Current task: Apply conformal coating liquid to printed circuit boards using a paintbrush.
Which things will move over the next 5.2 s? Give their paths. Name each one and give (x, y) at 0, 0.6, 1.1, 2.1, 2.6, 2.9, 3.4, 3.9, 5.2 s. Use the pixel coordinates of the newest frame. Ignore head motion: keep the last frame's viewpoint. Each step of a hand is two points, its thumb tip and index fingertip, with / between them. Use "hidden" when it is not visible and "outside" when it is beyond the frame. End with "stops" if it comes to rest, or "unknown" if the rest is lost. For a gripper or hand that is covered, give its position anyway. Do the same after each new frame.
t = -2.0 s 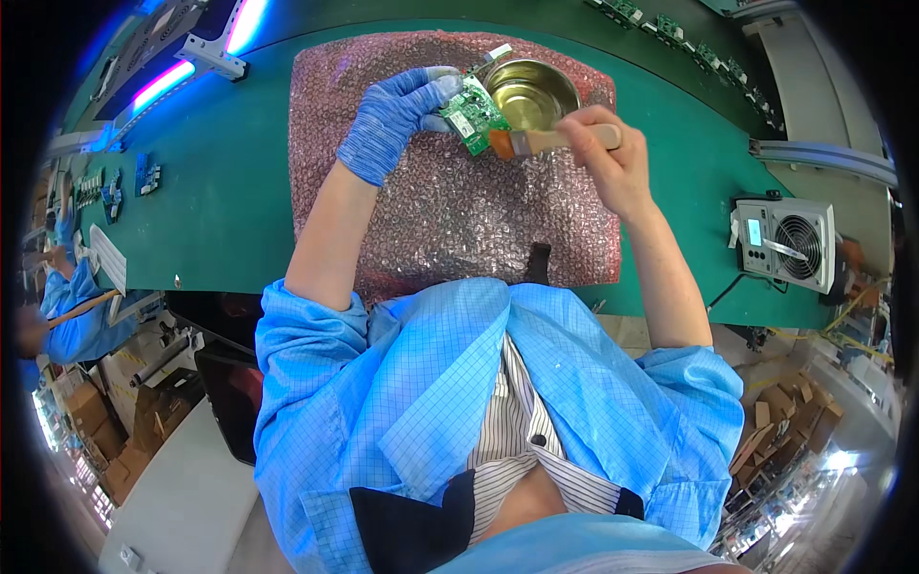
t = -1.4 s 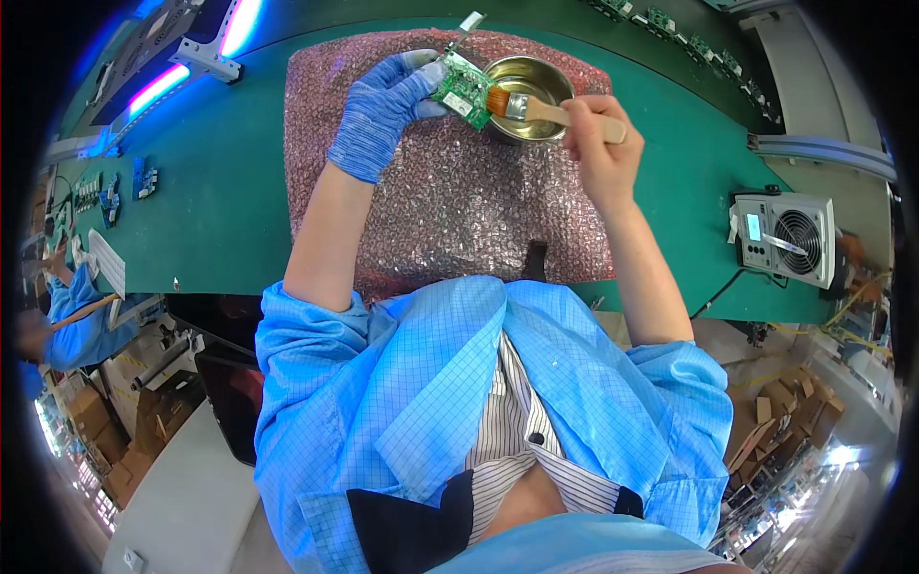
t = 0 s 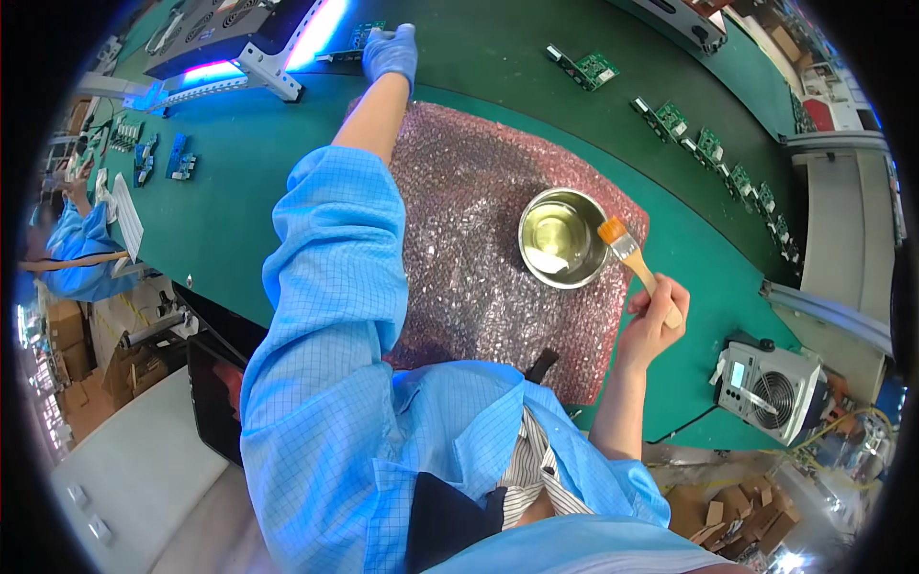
wooden-handled paintbrush: (640, 270) (657, 253) (613, 261) (656, 281) (589, 267) (583, 293) (561, 281) (575, 289) (587, 272)
green circuit board with metal bracket: (362, 40) (323, 37) (323, 37) (323, 37) hidden hidden hidden hidden hidden
green circuit board with metal bracket: (590, 69) (591, 64) (541, 88) (483, 269) (518, 310) (517, 283) (516, 287) (510, 290) (504, 259)
left hand: (407, 27)/(399, 38) (592, 66)/(551, 65) (509, 69)/(511, 74) (454, 181)/(473, 170) (517, 221)/(529, 206) (504, 202)/(515, 186) (507, 207)/(514, 185) (486, 196)/(500, 173) (471, 180)/(478, 162)
right hand: (667, 285)/(657, 281) (685, 271)/(674, 266) (637, 261)/(626, 262) (689, 285)/(677, 282) (612, 272)/(602, 261) (598, 289)/(592, 284) (569, 282)/(570, 270) (598, 285)/(588, 280) (602, 277)/(598, 271)

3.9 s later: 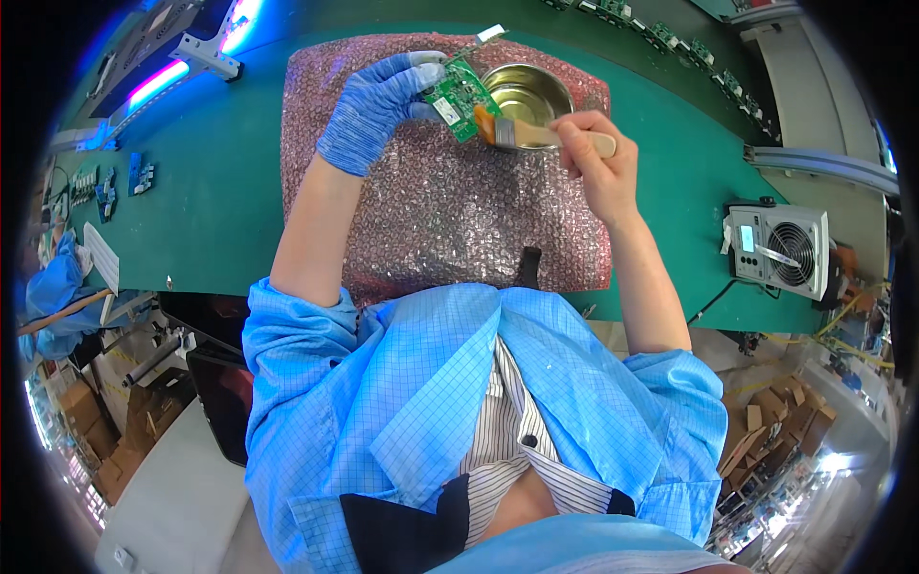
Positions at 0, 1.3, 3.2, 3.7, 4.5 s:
wooden-handled paintbrush: (546, 136) (552, 116) (574, 127) (581, 127) (595, 122)
green circuit board with metal bracket: (462, 98) (450, 80) hidden hidden hidden
green circuit board with metal bracket: hidden hidden (431, 10) (404, 5) (369, 27)
left hand: (429, 73)/(440, 58) (413, 68)/(417, 58) outside (371, 2)/(339, 12) (345, 34)/(360, 32)
right hand: (567, 123)/(556, 127) (569, 115)/(563, 114) (598, 120)/(591, 127) (599, 119)/(594, 129) (610, 125)/(604, 120)

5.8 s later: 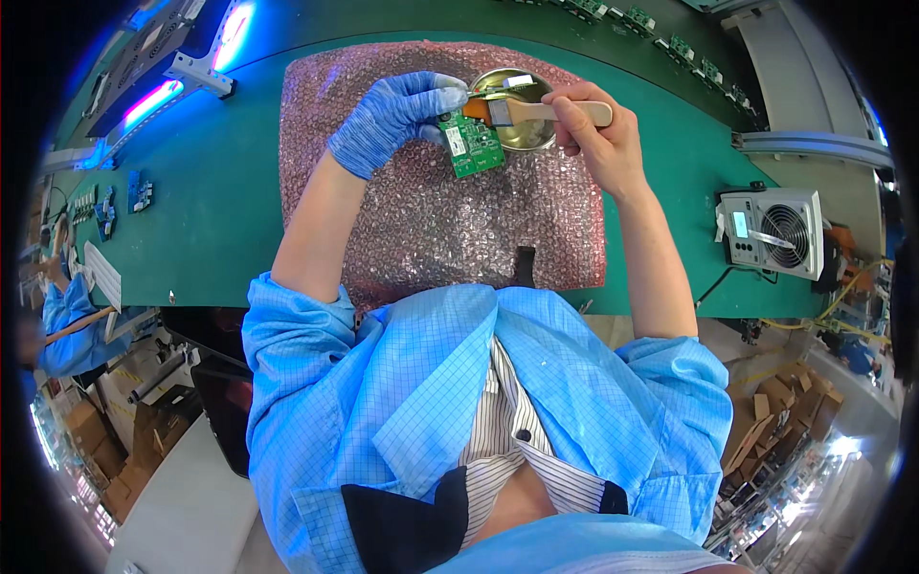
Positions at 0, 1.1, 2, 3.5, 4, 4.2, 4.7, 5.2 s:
wooden-handled paintbrush: (538, 112) (548, 132) (530, 119) (577, 129) (575, 129) (612, 134) (556, 114) (548, 115)
green circuit board with metal bracket: (471, 141) (465, 110) (432, 47) hidden hidden hidden hidden hidden
green circuit board with metal bracket: hidden hidden hidden (366, 28) (339, 68) (377, 76) (480, 131) (487, 135)
left hand: (453, 95)/(459, 89) (439, 83)/(444, 70) (388, 39)/(385, 33) (336, 35)/(329, 29) (303, 81)/(310, 71) (334, 77)/(347, 62) (456, 89)/(465, 85) (465, 94)/(471, 88)
right hand: (560, 104)/(550, 106) (566, 123)/(553, 126) (554, 114)/(545, 120) (591, 123)/(584, 130) (589, 118)/(582, 126) (636, 125)/(624, 130) (585, 117)/(569, 109) (567, 113)/(559, 114)

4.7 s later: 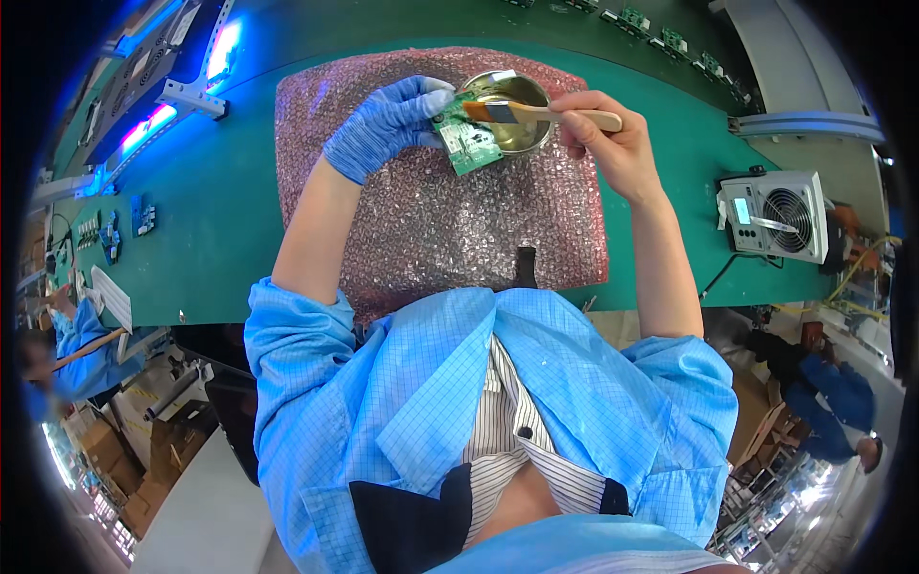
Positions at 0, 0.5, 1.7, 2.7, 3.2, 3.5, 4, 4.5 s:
wooden-handled paintbrush: (543, 115) (536, 116) (538, 119) (532, 119) (568, 130) (570, 126) (564, 132) (556, 129)
green circuit board with metal bracket: (468, 138) (475, 143) (464, 116) (410, 52) (267, 38) (253, 47) stops
green circuit board with metal bracket: outside outside outside outside outside outside outside (361, 88)
left hand: (442, 97)/(452, 91) (451, 101)/(457, 94) (432, 91)/(436, 79) (375, 50)/(377, 47) (274, 44)/(282, 42) outside outside/(439, 3) (324, 84)/(328, 83)
right hand: (572, 115)/(556, 109) (555, 113)/(547, 114) (558, 114)/(548, 115) (556, 116)/(551, 120) (598, 132)/(589, 133) (601, 128)/(592, 128) (587, 127)/(580, 131) (578, 119)/(571, 125)

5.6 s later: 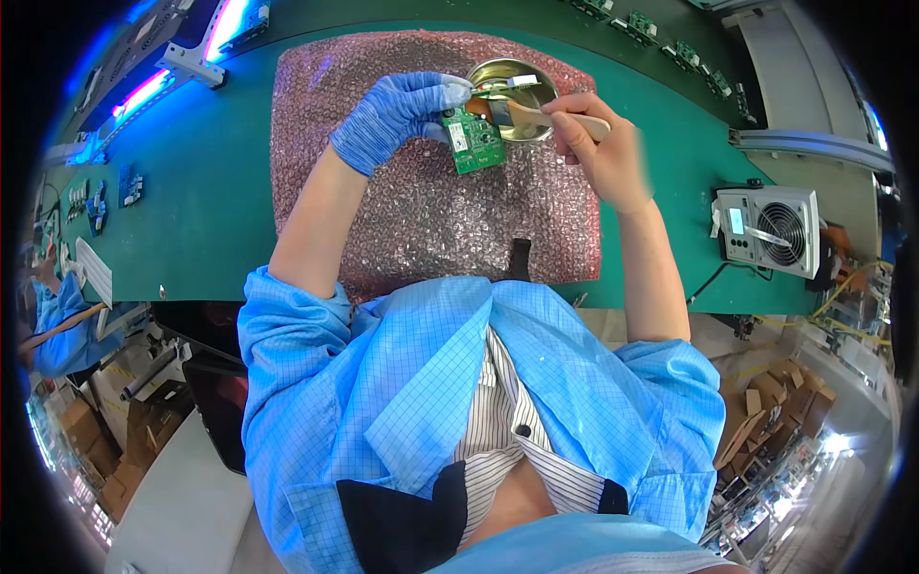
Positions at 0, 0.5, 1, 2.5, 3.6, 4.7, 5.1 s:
wooden-handled paintbrush: (538, 116) (542, 119) (525, 146) (559, 113) (590, 119) (619, 129) (571, 108)
green circuit board with metal bracket: (474, 138) (472, 117) (457, 113) (354, 2) (253, 16) stops
green circuit board with metal bracket: outside outside outside outside outside (430, 86) (472, 116)
left hand: (455, 92)/(465, 88) (450, 79)/(457, 73) (432, 77)/(442, 71) (320, 8)/(320, 13) outside (385, 61)/(405, 57) (450, 75)/(463, 75)
right hand: (559, 120)/(551, 118) (561, 118)/(553, 120) (538, 134)/(535, 134) (586, 115)/(579, 116) (619, 123)/(610, 124) (645, 123)/(635, 127) (601, 110)/(587, 101)

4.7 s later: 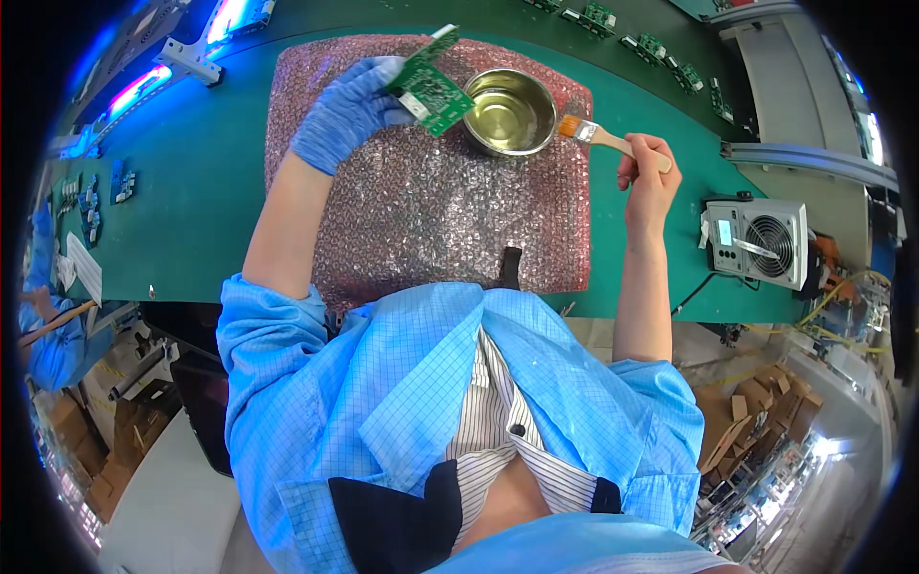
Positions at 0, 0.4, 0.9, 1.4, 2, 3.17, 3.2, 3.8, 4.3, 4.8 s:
wooden-handled paintbrush: (613, 142) (567, 121) (546, 134) (523, 122) (547, 136) (565, 138) (567, 139) (571, 138) (558, 135) (581, 136)
green circuit board with metal bracket: (429, 95) (470, 127) (472, 127) (479, 123) (474, 112) (371, 10) (357, 7) outside stops
green circuit board with metal bracket: (544, 3) (544, 3) (544, 3) (544, 3) (544, 3) (544, 3) (544, 3) (544, 3) outside (318, 56)
left hand: (384, 66)/(404, 63) (449, 84)/(461, 84) (454, 85)/(462, 82) (457, 83)/(462, 75) (450, 78)/(457, 69) (338, 8)/(340, 9) (323, 9)/(324, 11) outside outside (291, 60)/(303, 61)
right hand: (640, 137)/(629, 140) (597, 125)/(584, 116) (565, 131)/(554, 131) (538, 121)/(532, 117) (567, 132)/(557, 132) (591, 145)/(582, 144) (595, 145)/(586, 144) (603, 145)/(592, 144) (578, 132)/(572, 137) (606, 131)/(597, 135)

